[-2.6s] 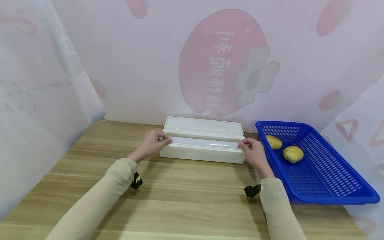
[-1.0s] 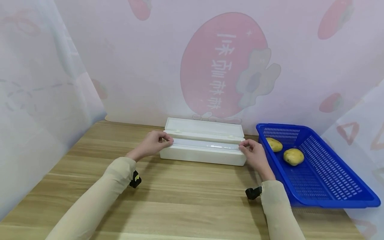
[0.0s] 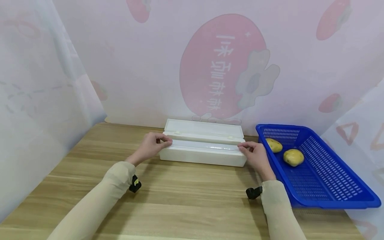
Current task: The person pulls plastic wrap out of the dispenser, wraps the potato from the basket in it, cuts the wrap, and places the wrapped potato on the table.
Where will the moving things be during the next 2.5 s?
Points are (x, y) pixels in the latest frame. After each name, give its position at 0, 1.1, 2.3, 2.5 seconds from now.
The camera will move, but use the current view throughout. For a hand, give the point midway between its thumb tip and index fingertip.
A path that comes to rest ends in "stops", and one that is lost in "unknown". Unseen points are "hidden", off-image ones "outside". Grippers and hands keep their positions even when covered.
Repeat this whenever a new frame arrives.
left hand: (165, 143) (163, 135) (160, 129) (161, 128)
right hand: (231, 146) (234, 141) (236, 134) (237, 134)

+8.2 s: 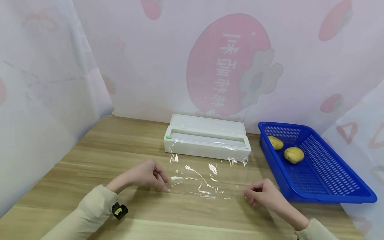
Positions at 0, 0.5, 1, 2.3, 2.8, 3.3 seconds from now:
left hand: (159, 185) (157, 181) (168, 177) (165, 183) stops
right hand: (237, 193) (234, 202) (236, 203) (241, 184) (248, 167) (270, 144)

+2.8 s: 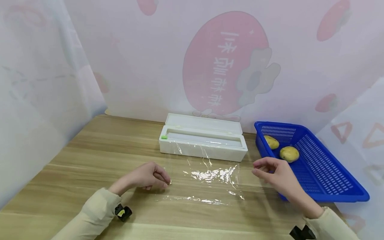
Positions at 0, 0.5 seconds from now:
right hand: (245, 168) (266, 144)

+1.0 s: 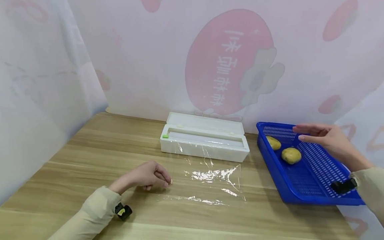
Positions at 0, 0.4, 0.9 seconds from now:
right hand: (290, 133) (285, 136) (276, 139)

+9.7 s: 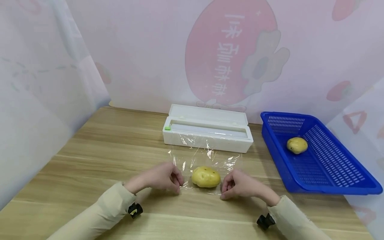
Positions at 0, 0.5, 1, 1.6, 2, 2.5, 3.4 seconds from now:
left hand: (173, 188) (173, 187) (171, 189) (172, 192) (171, 190) (172, 186) (203, 173)
right hand: (215, 195) (216, 196) (218, 196) (218, 191) (217, 186) (215, 180) (216, 174)

